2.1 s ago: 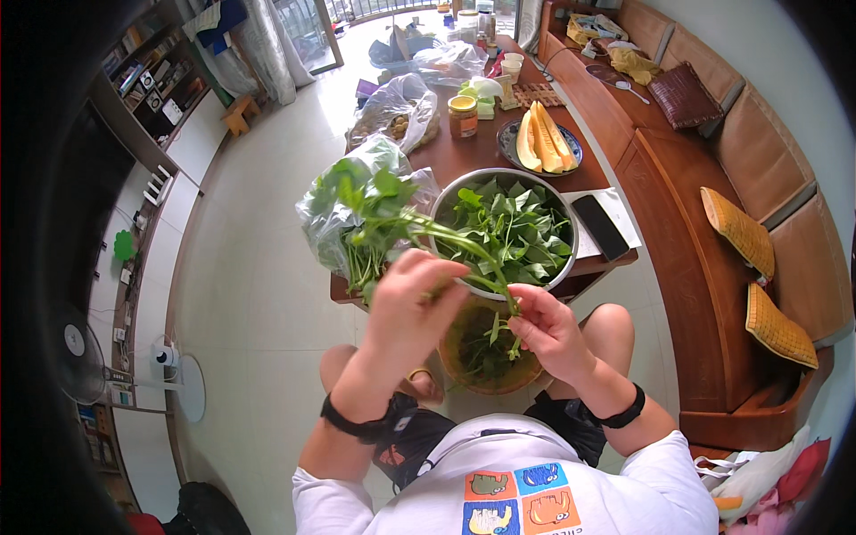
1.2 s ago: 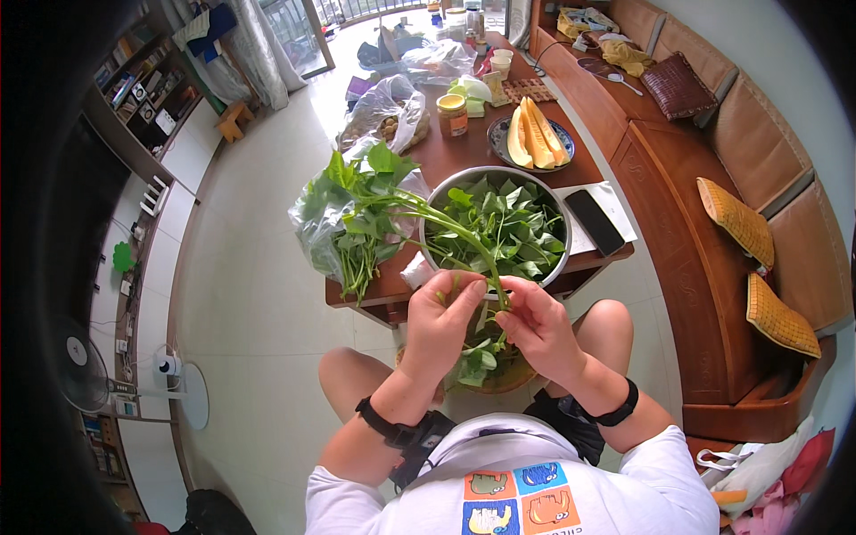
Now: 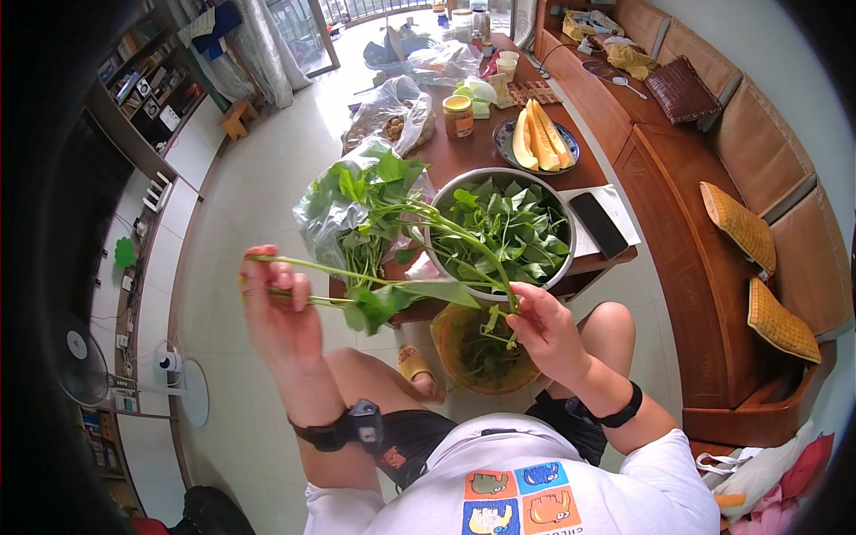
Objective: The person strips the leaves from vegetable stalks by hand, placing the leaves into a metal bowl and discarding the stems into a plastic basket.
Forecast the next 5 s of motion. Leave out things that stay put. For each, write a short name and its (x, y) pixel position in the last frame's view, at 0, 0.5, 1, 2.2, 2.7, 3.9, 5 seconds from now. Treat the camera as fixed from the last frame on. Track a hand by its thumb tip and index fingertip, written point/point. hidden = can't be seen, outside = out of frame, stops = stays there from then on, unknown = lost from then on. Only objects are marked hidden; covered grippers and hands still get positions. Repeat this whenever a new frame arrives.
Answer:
leafy vegetable stalk: (439, 219) (468, 202) (474, 215) (484, 204) (478, 204) (457, 208) (469, 201)
bunch of plucked leaves: (361, 302) (409, 385) (412, 345) (442, 344) (388, 295) (393, 325) (406, 338)
left hand: (245, 265)/(257, 248) (409, 302)/(421, 293) (494, 324)/(484, 321) (453, 284)/(439, 294) (469, 308)/(477, 296) (484, 319)/(489, 304) (487, 318)/(485, 309)
right hand: (511, 318)/(512, 282) (534, 297)/(529, 265) (551, 296)/(538, 271) (508, 319)/(497, 330) (509, 317)/(494, 324) stops

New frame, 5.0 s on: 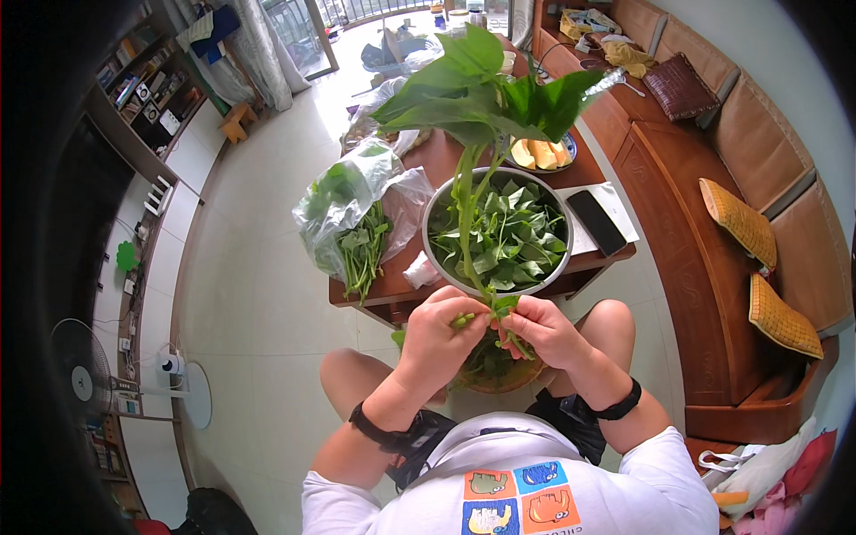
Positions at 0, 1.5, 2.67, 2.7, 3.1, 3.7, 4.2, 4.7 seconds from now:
leafy vegetable stalk: (465, 201) (488, 185) (422, 230) (425, 230) (487, 240) (482, 238) (469, 245) (504, 240)
bunch of plucked leaves: (404, 337) (355, 322) (456, 346) (456, 346) (467, 362) (387, 302) (397, 290) (416, 340)
left hand: (484, 316)/(483, 308) (282, 264)/(292, 260) (473, 281)/(467, 279) (475, 284)/(467, 281) (488, 299)/(488, 298) (476, 311)/(492, 288) (486, 313)/(495, 298) (498, 299)/(501, 289)
right hand: (505, 313)/(492, 318) (510, 311)/(502, 321) (510, 316)/(514, 317) (514, 306)/(519, 308) (496, 313)/(486, 314) (503, 308)/(499, 312) (509, 310)/(501, 313) (510, 302)/(504, 305)

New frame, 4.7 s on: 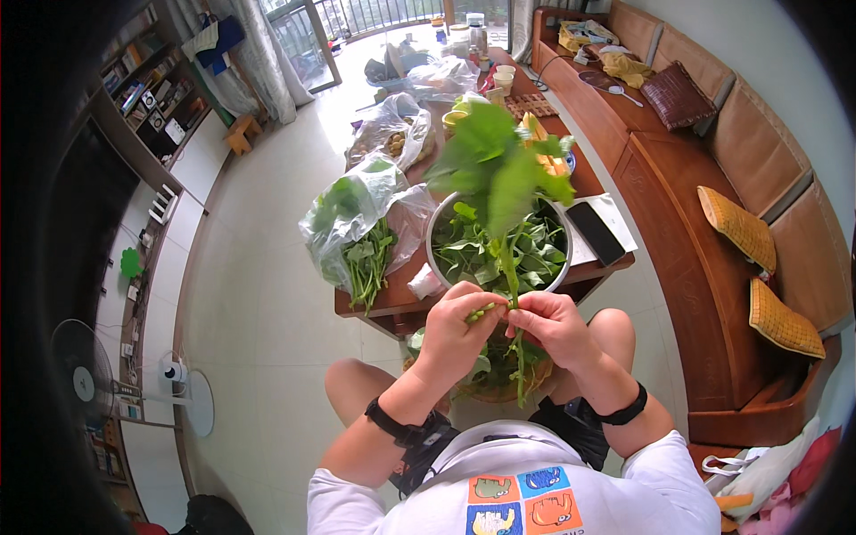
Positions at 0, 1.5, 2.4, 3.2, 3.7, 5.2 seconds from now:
leafy vegetable stalk: (504, 251) (492, 259) (474, 258) (447, 273) (452, 249) (479, 254)
bunch of plucked leaves: (420, 348) (452, 346) (396, 370) (378, 331) (462, 362) (340, 325)
left hand: (499, 308)/(502, 298) (425, 284)/(436, 281) (374, 315)/(384, 311) (472, 332)/(478, 319) (483, 316)/(484, 312) (243, 291)/(255, 281)
right hand: (511, 310)/(505, 314) (506, 323)/(498, 318) (519, 324)/(514, 311) (502, 337)/(506, 325) (504, 325)/(510, 318) (521, 318)/(523, 307)

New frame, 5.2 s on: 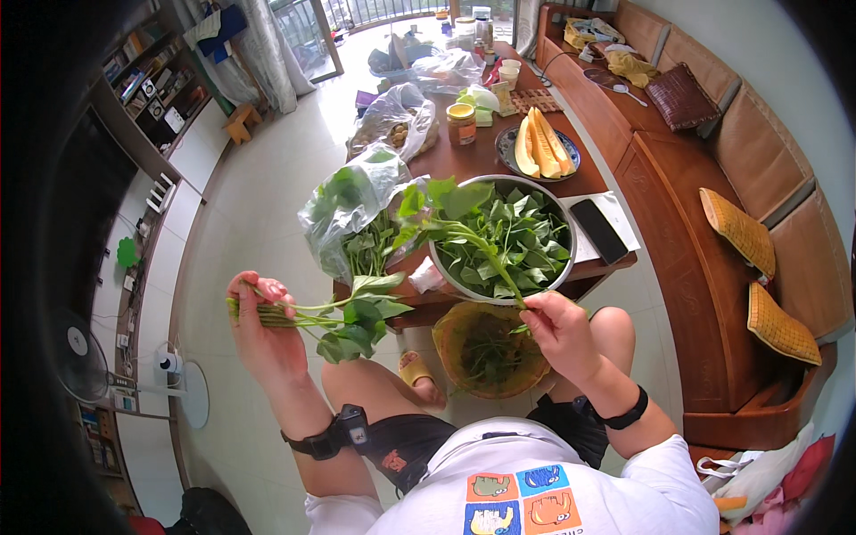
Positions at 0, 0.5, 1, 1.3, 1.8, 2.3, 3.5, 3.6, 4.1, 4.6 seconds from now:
leafy vegetable stalk: (484, 249) (461, 262) (463, 265) (476, 271) (486, 270) (478, 270) (481, 267) (480, 268) (481, 270) (494, 258)
bunch of plucked leaves: (341, 318) (462, 369) (460, 364) (473, 364) (387, 304) (387, 315) (465, 342) (437, 335) (383, 318) (400, 331)
left hand: (242, 282)/(254, 272) (478, 289)/(480, 284) (485, 296)/(469, 298) (492, 303)/(485, 301) (473, 313)/(487, 293) (475, 317)/(487, 296) (445, 277)/(452, 278) (397, 261)/(409, 263) (318, 259)/(332, 257) (332, 265)/(349, 265)
right hand: (525, 315)/(527, 303) (514, 322)/(499, 321) (543, 301)/(530, 290) (505, 319)/(496, 307) (503, 314)/(497, 315) (505, 313)/(499, 311) (505, 314)/(500, 315) (510, 316)/(506, 316) (509, 316)/(502, 309) (507, 321)/(513, 323)

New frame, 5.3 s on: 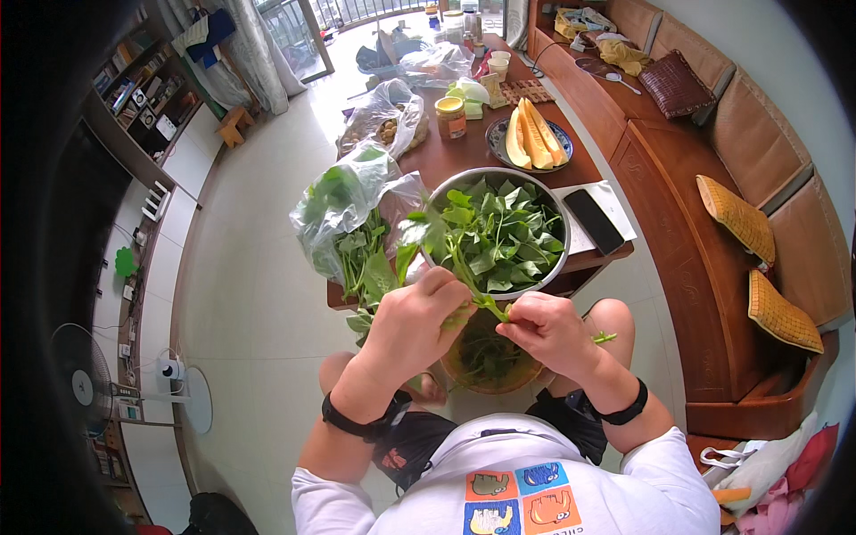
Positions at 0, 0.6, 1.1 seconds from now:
leafy vegetable stalk: (461, 270) (472, 254) (480, 252)
bunch of plucked leaves: (374, 297) (468, 354) (474, 357)
left hand: (464, 310)/(466, 295) (469, 298)/(467, 290) (468, 286)/(472, 285)
right hand: (502, 326)/(517, 321) (497, 317)/(512, 314) (488, 315)/(505, 311)

